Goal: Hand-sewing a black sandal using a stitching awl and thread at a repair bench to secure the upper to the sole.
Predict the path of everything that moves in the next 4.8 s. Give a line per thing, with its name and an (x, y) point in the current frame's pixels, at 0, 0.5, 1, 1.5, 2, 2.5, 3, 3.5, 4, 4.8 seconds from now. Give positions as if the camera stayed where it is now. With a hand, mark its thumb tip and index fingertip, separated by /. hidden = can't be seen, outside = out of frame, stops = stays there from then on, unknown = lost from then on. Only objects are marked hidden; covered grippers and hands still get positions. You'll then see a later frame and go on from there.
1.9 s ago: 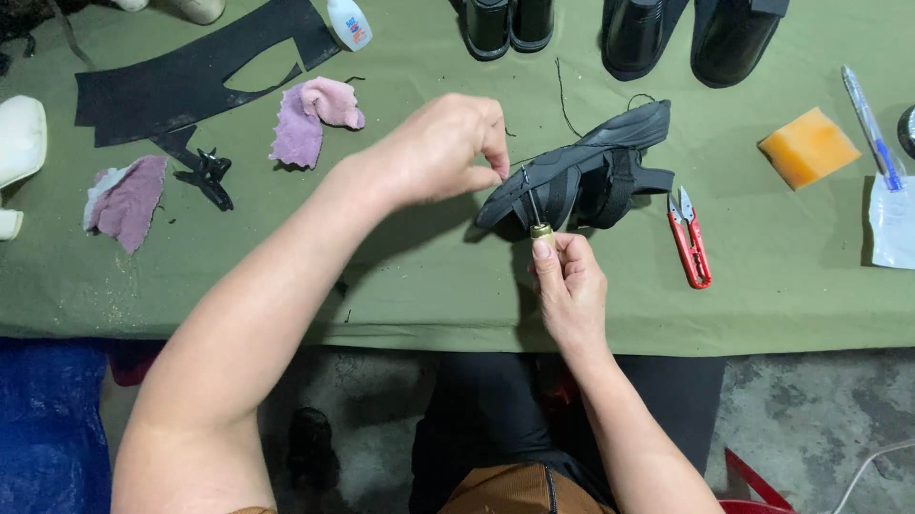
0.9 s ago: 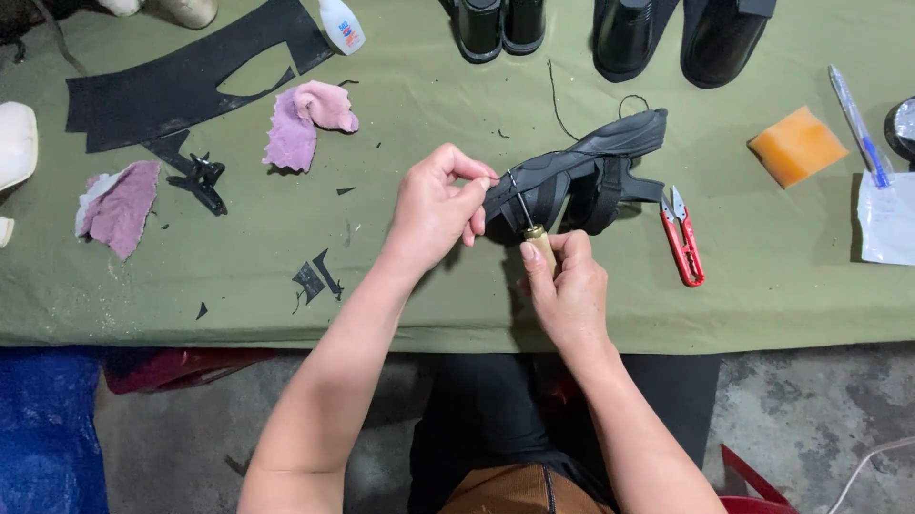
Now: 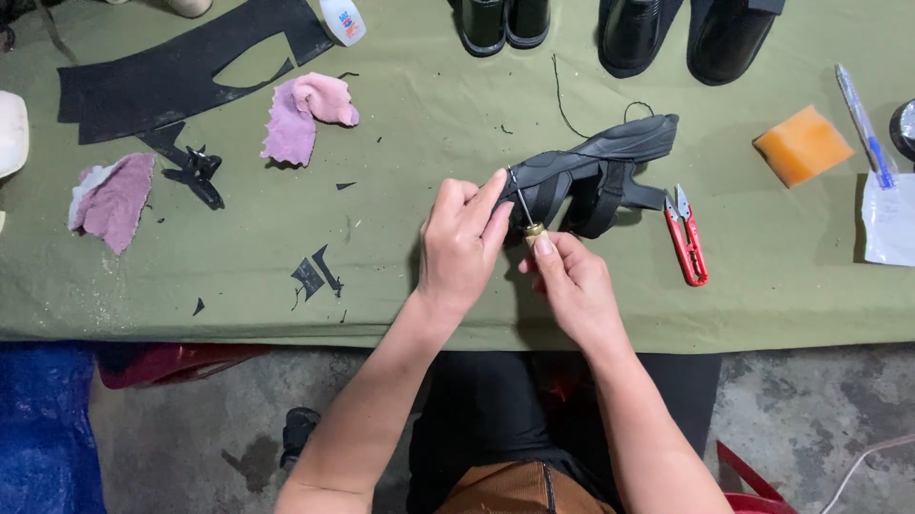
black sandal: (583, 174) (585, 183) (588, 182) (587, 186) (587, 190) (587, 193) (585, 195) (584, 199) stops
wooden-handled stitching awl: (536, 237) (535, 237) (533, 239) (531, 244) (542, 244) (532, 252) (540, 249) (528, 257) (531, 254) (528, 266)
left hand: (502, 201)/(499, 173) (500, 193)/(502, 175) (500, 190)/(506, 176) (501, 193)/(507, 181) (503, 194)/(509, 185) (501, 198)/(507, 187) (501, 199)/(507, 191) (500, 201)/(505, 193) stops
right hand: (541, 239)/(525, 252) (530, 248)/(537, 245) (538, 240)/(525, 254) (536, 248)/(518, 257) (532, 254)/(550, 247) (541, 252)/(519, 264) (531, 258)/(548, 252) (532, 259)/(515, 267) (531, 261)/(524, 268) (542, 266)/(515, 280)

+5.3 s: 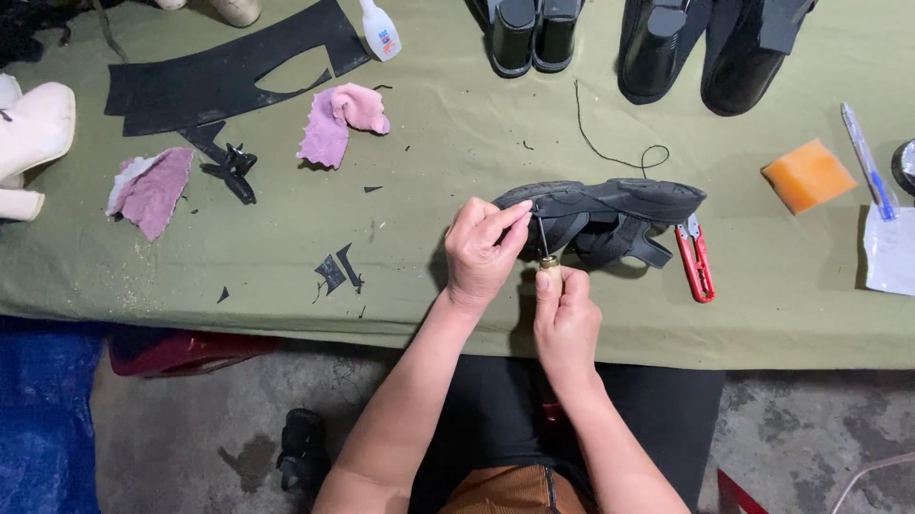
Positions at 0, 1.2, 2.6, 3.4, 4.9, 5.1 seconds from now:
black sandal: (602, 217) (603, 218) (600, 220) (593, 219) (584, 225) (584, 225)
wooden-handled stitching awl: (549, 268) (553, 271) (555, 279) (552, 276) (673, 260) (709, 267)
left hand: (522, 213)/(526, 205) (523, 213)/(528, 207) (519, 203)/(525, 193) (518, 206)/(517, 181) (649, 159)/(726, 148) (588, 131)/(641, 84)
right hand: (545, 276)/(550, 278) (549, 280)/(556, 281) (566, 274)/(536, 286) (564, 286)/(556, 274) (661, 271)/(652, 260) (649, 261)/(678, 270)

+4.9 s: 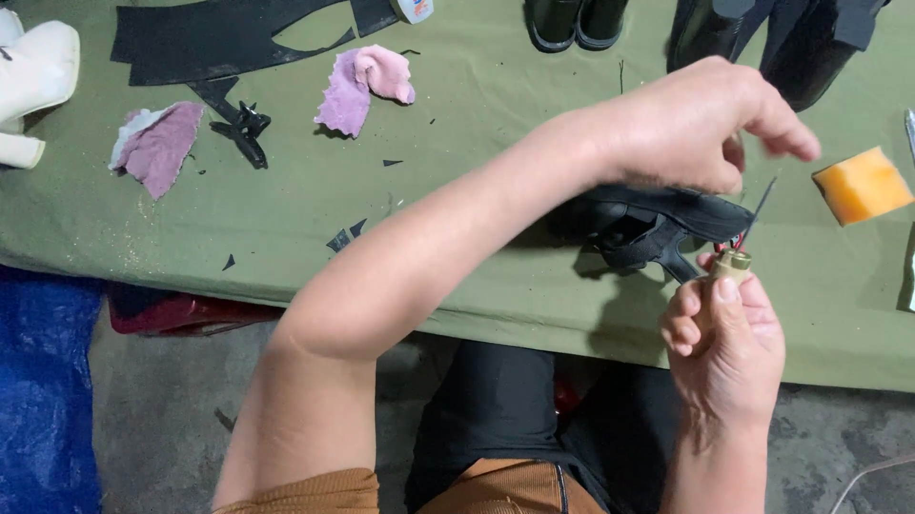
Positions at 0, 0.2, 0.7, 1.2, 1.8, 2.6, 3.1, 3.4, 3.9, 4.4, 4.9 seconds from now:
black sandal: (639, 224) (639, 224) (614, 211) (609, 215) (613, 211) (616, 211) (616, 209) (617, 210) (634, 200) (643, 199) (643, 205)
wooden-handled stitching awl: (732, 267) (773, 279) (623, 192) (616, 195) (642, 180) (651, 175) (654, 173) (658, 179) (758, 183) (790, 190) (742, 206)
black thread: (622, 76) (622, 76) (622, 76) (627, 142) (632, 138) (630, 133) (630, 131) (630, 132) (641, 137) (645, 136) (648, 142)
left hand: (717, 153)/(813, 147) (652, 116)/(726, 65) (550, 203)/(561, 156) (566, 202)/(560, 166) (557, 198)/(569, 166) unknown
right hand: (718, 278)/(705, 265) (703, 265)/(735, 279) (600, 210)/(623, 194) (602, 207)/(608, 201) (609, 194)/(616, 188) (615, 190)/(625, 185) (617, 190)/(629, 183) (627, 194)/(632, 198) (744, 206)/(724, 205) (761, 197)/(755, 199) (723, 223)/(713, 213)

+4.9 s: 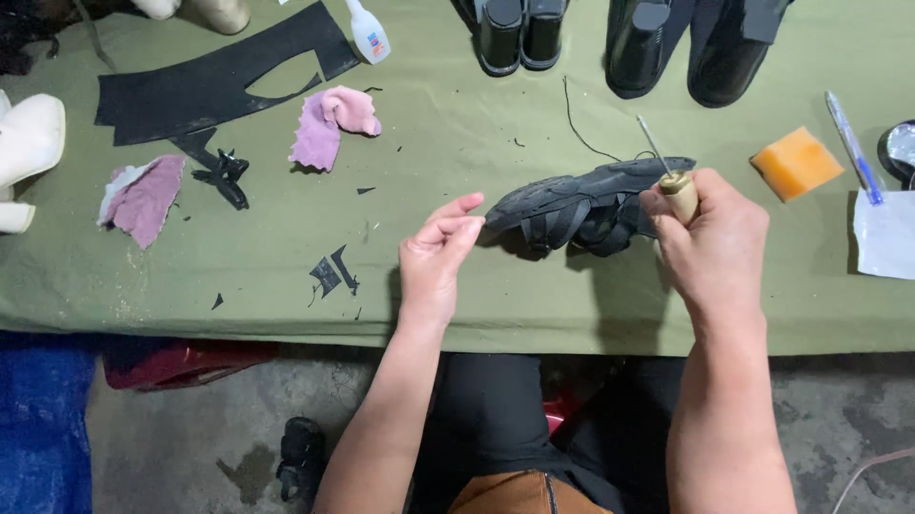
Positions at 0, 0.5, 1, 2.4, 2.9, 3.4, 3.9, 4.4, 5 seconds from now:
black sandal: (592, 203) (602, 205) (603, 203) (599, 191) (572, 207) stops
wooden-handled stitching awl: (678, 193) (713, 198) (791, 172) hidden outside (527, 158) (567, 257) (596, 314) (557, 335)
black thread: (588, 146) (589, 148) (594, 150) hidden (460, 145) (388, 205) (393, 218) stops
left hand: (477, 224)/(478, 236) (518, 226)/(519, 212) (551, 218)/(553, 190) (540, 207)/(532, 165) (424, 148)/(334, 66) (324, 136)/(310, 153) (287, 111)/(290, 119) (319, 225)/(320, 192) (335, 195)/(339, 202)
right hand: (664, 210)/(654, 202) (688, 207)/(680, 199) (726, 167)/(737, 171) unknown

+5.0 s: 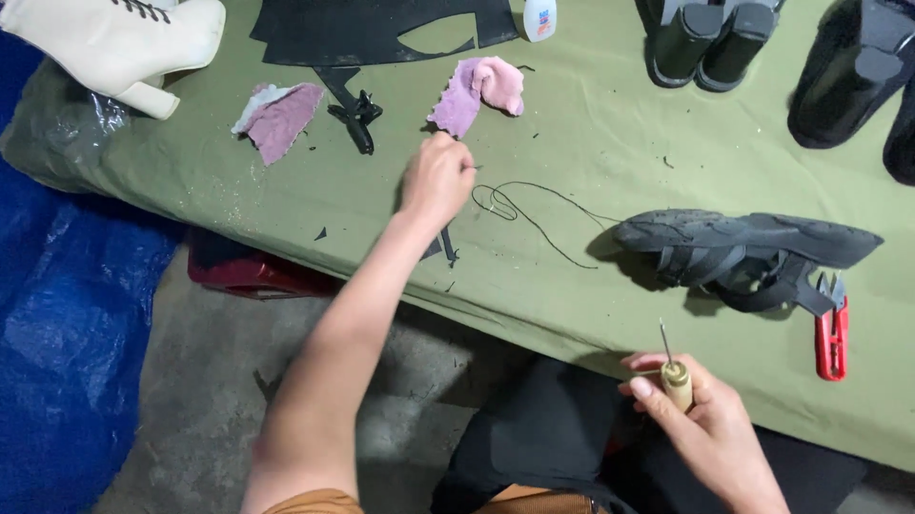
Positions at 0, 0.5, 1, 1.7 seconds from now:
wooden-handled stitching awl: (676, 381) (651, 383) (665, 378) (675, 405)
left hand: (466, 168)/(467, 176) (503, 71)/(511, 67) (522, 117)/(523, 134) (535, 187)/(530, 145)
right hand: (637, 387)/(629, 373) (616, 390)/(608, 379) (631, 383)/(623, 375) (635, 409)/(627, 398)

